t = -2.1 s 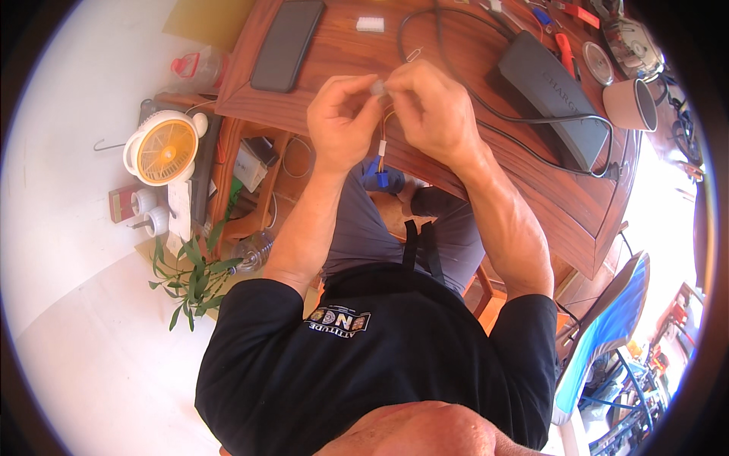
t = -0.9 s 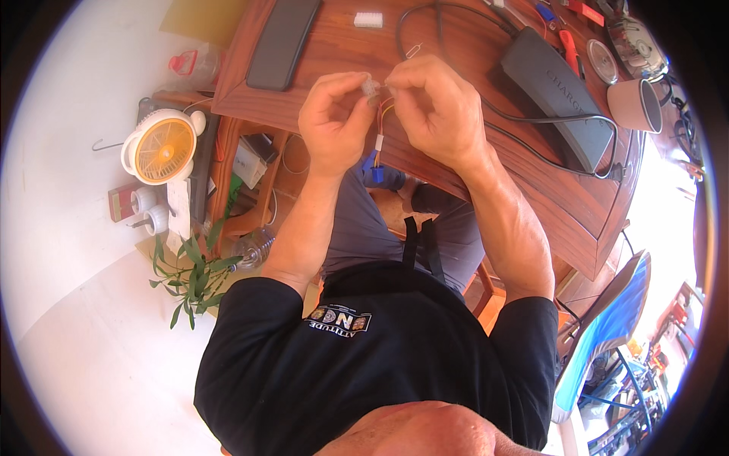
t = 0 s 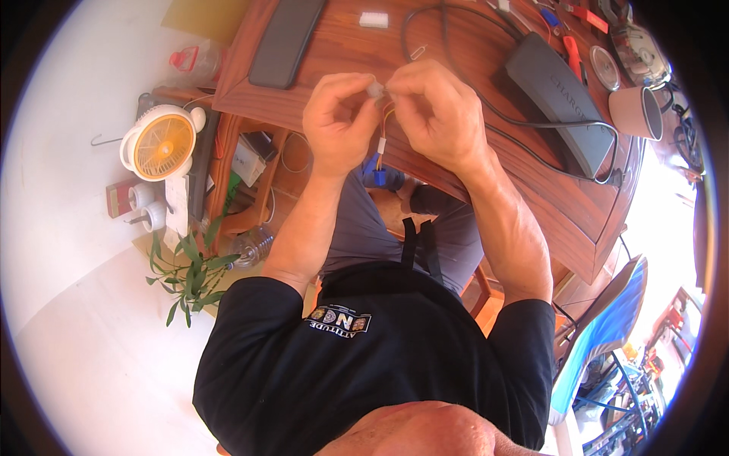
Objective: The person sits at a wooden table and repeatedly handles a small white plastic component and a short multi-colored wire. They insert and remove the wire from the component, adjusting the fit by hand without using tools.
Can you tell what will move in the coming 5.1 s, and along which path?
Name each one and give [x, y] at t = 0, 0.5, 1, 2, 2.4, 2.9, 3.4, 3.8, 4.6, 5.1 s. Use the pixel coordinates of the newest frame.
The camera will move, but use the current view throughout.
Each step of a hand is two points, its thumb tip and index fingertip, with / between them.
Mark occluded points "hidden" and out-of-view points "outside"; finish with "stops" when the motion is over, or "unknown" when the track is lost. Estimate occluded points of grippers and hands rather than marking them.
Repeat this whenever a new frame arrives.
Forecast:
small white plastic connector housing: [376, 89] [377, 89] [373, 91] [337, 63] [314, 49] [350, 36] [366, 38] [369, 42] [377, 57] [379, 59]
multi-colored wire harness with blue plugs: [383, 135] [383, 134] [384, 141] [371, 117] [365, 77] [384, 91] [379, 95] [387, 114] [399, 131] [399, 133]
left hand: [374, 101]/[366, 79] [375, 101]/[367, 80] [374, 101]/[368, 81] [339, 72]/[328, 55] [313, 62]/[305, 42] [354, 45]/[339, 31] [374, 47]/[356, 34] [374, 51]/[358, 36] [380, 67]/[369, 48] [379, 70]/[368, 50]
right hand: [397, 90]/[399, 85] [398, 94]/[398, 88] [391, 105]/[391, 97] [432, 61]/[425, 60] [416, 79]/[402, 72] [395, 95]/[386, 75] [394, 94]/[389, 81] [396, 90]/[391, 82] [402, 98]/[401, 97] [399, 99]/[403, 93]

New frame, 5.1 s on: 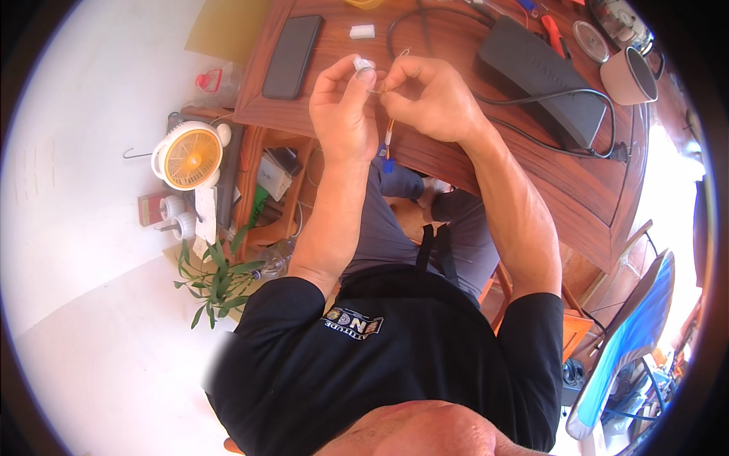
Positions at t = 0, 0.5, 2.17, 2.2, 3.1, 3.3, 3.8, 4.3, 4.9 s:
small white plastic connector housing: [363, 64] [363, 66] [358, 71] [358, 71] [356, 71] [356, 71] stops
right hand: [385, 96]/[389, 92] [386, 100]/[387, 94] [381, 97]/[381, 98] stops

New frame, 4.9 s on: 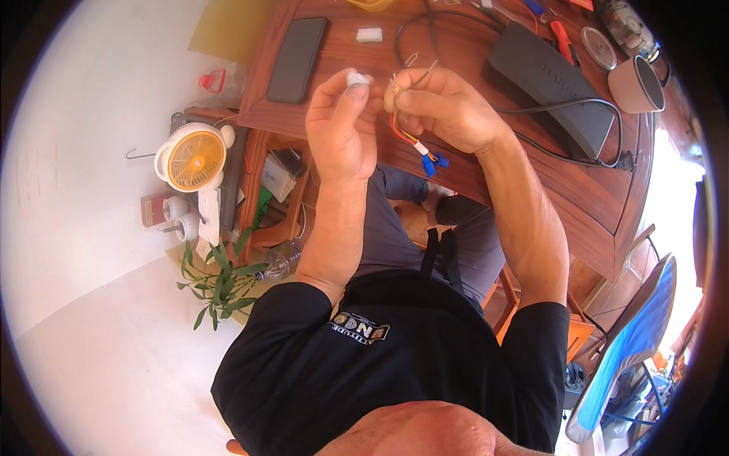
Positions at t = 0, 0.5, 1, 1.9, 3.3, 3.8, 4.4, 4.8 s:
small white plastic connector housing: [358, 79] [358, 79] [360, 79] [378, 90] [381, 94] [384, 93] stops
multi-colored wire harness with blue plugs: [404, 135] [409, 129] [410, 131] [407, 123] [411, 134] [409, 130] [418, 145] [410, 131]
left hand: [357, 90]/[349, 74] [355, 88]/[350, 74] [358, 89]/[354, 74] [383, 101]/[372, 82] [387, 105]/[374, 87] [388, 105]/[379, 86] stops
right hand: [395, 98]/[387, 107] [391, 97]/[390, 103] [390, 96]/[391, 103] [407, 72]/[399, 57] [397, 93]/[392, 89] stops

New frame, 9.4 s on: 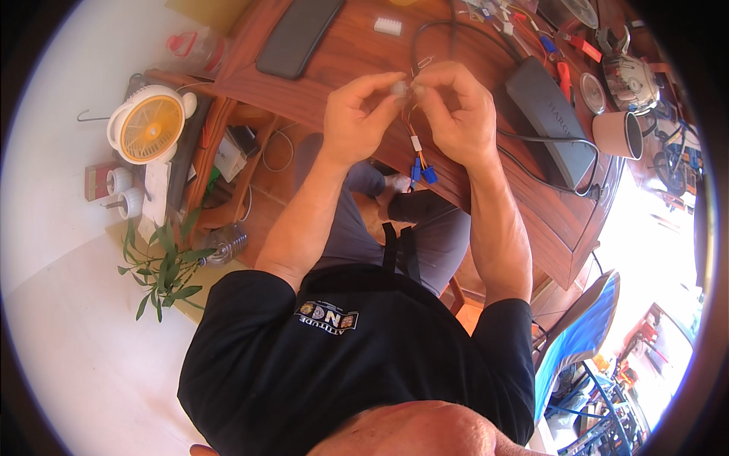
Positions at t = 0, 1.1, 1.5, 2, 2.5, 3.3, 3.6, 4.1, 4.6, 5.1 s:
small white plastic connector housing: [400, 88] [394, 90] [382, 76] [382, 79] [375, 76] [376, 76] [377, 75] [372, 74] [368, 72] [394, 81]
multi-colored wire harness with blue plugs: [411, 130] [412, 132] [416, 134] [416, 142] [417, 154] [420, 158] [419, 158] [421, 153] [425, 153] [416, 125]
left hand: [398, 100]/[401, 78] [395, 101]/[396, 77] [383, 87]/[386, 65] [380, 89]/[383, 70] [371, 82]/[376, 67] [368, 79]/[373, 72] [370, 80]/[370, 67] [367, 78]/[369, 67] [362, 76]/[365, 65] [393, 87]/[392, 75]
right hand: [423, 84]/[424, 82] [413, 88]/[410, 85] [402, 90]/[401, 78] [387, 94]/[386, 89] [396, 91]/[394, 86] [397, 86]/[398, 83] [395, 87]/[397, 81] [397, 83]/[399, 77] [399, 86]/[401, 80] [417, 86]/[413, 72]

